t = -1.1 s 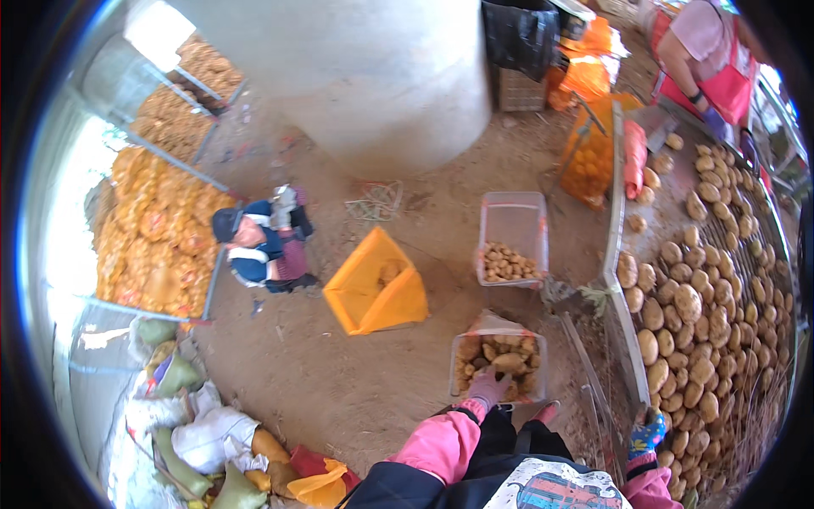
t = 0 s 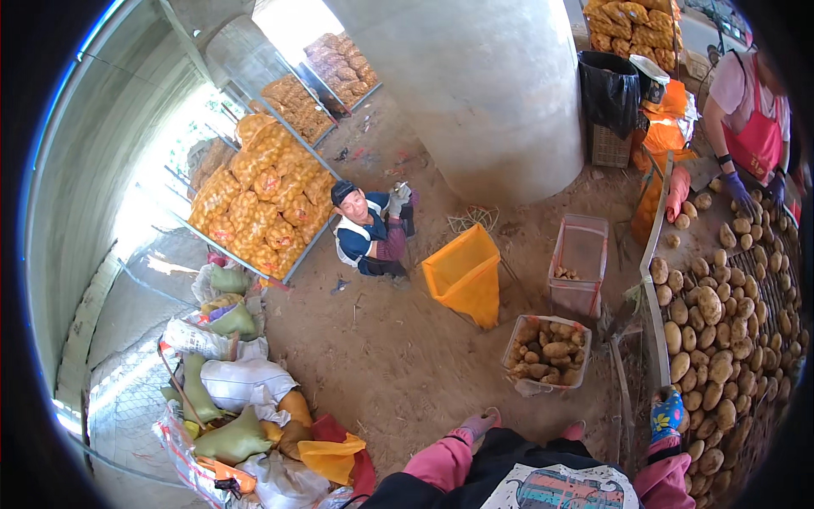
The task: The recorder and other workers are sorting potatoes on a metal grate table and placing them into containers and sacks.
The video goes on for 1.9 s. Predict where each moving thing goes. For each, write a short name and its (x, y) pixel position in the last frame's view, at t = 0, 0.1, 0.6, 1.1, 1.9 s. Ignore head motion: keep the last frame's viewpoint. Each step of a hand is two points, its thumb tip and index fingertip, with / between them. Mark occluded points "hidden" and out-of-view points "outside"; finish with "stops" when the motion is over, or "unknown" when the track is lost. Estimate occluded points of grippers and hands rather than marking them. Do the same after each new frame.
left hand: (496, 416)/(488, 417) (491, 414)/(484, 414) (409, 395)/(406, 399) (431, 375)/(429, 376) (517, 326)/(513, 321)
right hand: (658, 393)/(661, 393) (662, 393)/(665, 394) (679, 383)/(684, 389) (672, 388)/(677, 397) (560, 396)/(554, 402)

